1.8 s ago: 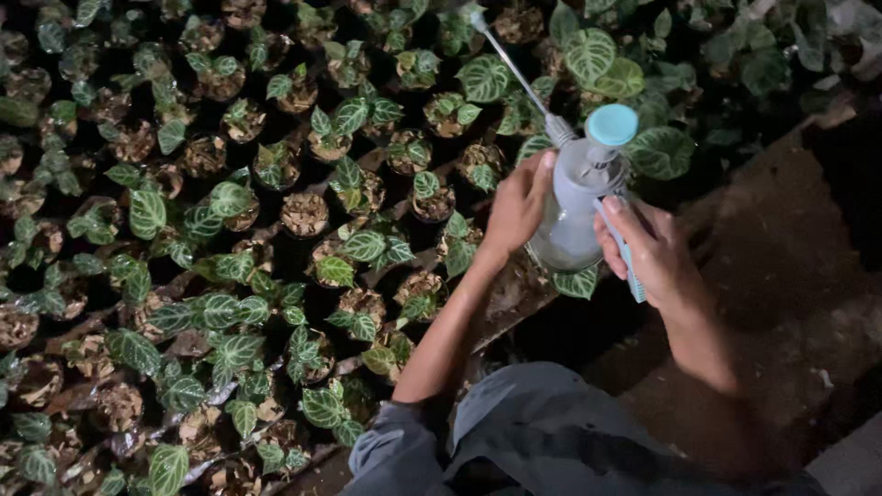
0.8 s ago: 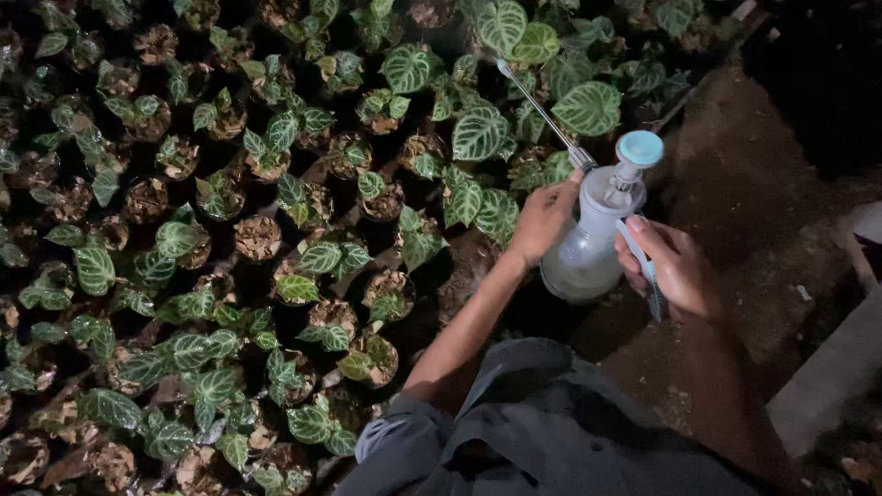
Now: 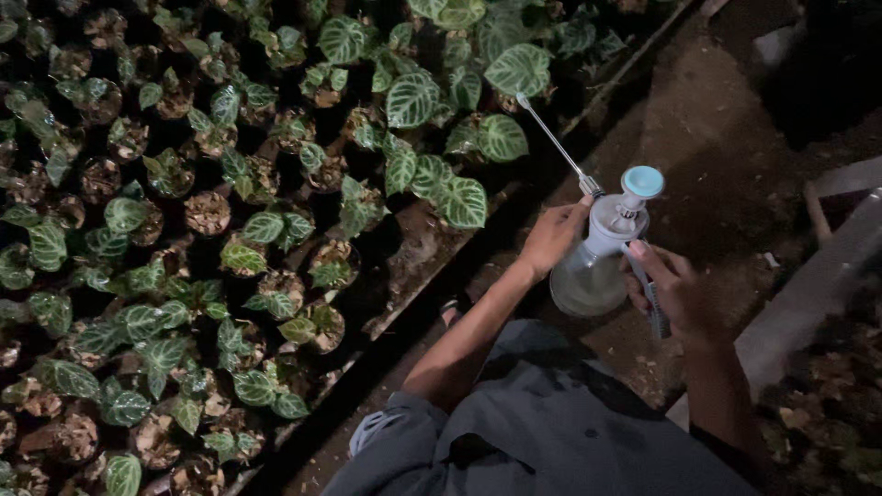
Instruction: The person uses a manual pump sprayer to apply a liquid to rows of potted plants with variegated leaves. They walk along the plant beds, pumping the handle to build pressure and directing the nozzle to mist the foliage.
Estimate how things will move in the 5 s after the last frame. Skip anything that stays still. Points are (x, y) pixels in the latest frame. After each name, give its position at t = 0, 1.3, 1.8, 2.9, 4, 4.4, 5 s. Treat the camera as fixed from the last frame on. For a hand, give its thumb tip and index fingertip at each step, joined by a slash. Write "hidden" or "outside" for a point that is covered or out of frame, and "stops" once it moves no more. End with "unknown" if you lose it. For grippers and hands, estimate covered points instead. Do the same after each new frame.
translucent pump sprayer with teal knob: (605, 248) (711, 240) (707, 193) (680, 66) (825, 75) (833, 102) (856, 49)
left hand: (587, 200)/(589, 224) (693, 198)/(689, 210) (678, 163)/(679, 174) (638, 37)/(633, 72) (790, 50)/(778, 79) (803, 76)/(788, 97) (832, 21)/(818, 53)
right hand: (637, 244)/(626, 270) (756, 234)/(736, 262) (747, 187)/(735, 215) (725, 38)/(717, 74) (872, 54)/(872, 89) outside/(865, 107) outside

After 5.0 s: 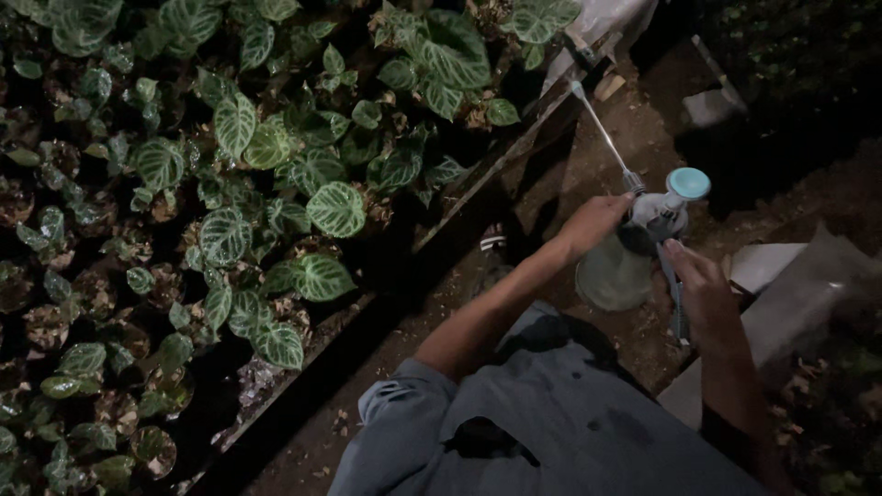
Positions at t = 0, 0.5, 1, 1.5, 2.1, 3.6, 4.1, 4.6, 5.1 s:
translucent pump sprayer with teal knob: (635, 242) (635, 195) (631, 141) (606, 81) (591, 37) outside outside outside outside
left hand: (629, 196)/(629, 216) (635, 158)/(634, 162) (600, 119)/(605, 131) (574, 57)/(579, 77) outside outside outside outside outside
right hand: (674, 245)/(657, 273) (662, 185)/(650, 213) (662, 128)/(655, 156) (629, 58)/(632, 95) (618, 13)/(617, 46) outside outside outside outside

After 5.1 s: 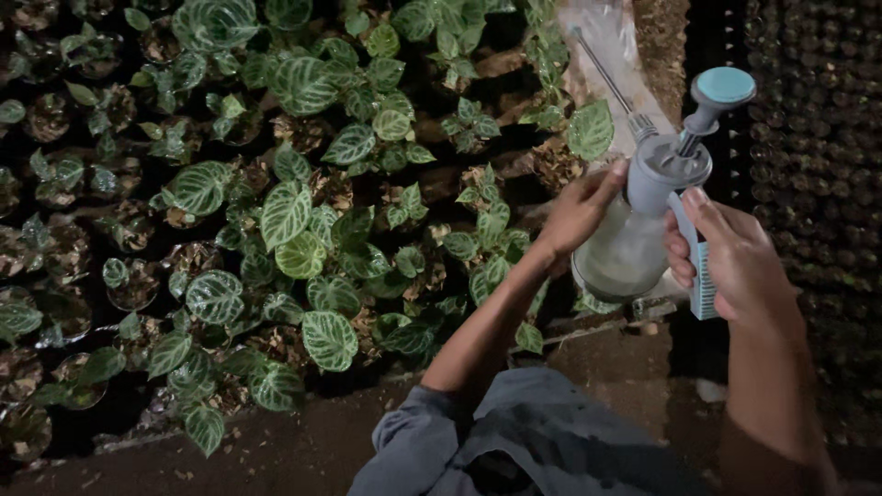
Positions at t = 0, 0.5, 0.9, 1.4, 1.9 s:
translucent pump sprayer with teal knob: (648, 209) (534, 195) (500, 254) (573, 313) (625, 348)
left hand: (619, 166)/(624, 177) (492, 175)/(507, 158) (457, 247)/(467, 224) (531, 328)/(531, 298) (586, 365)/(569, 329)
right hand: (695, 192)/(673, 221) (570, 188)/(568, 221) (535, 240)/(541, 273) (606, 298)/(618, 317) (652, 341)/(661, 344)

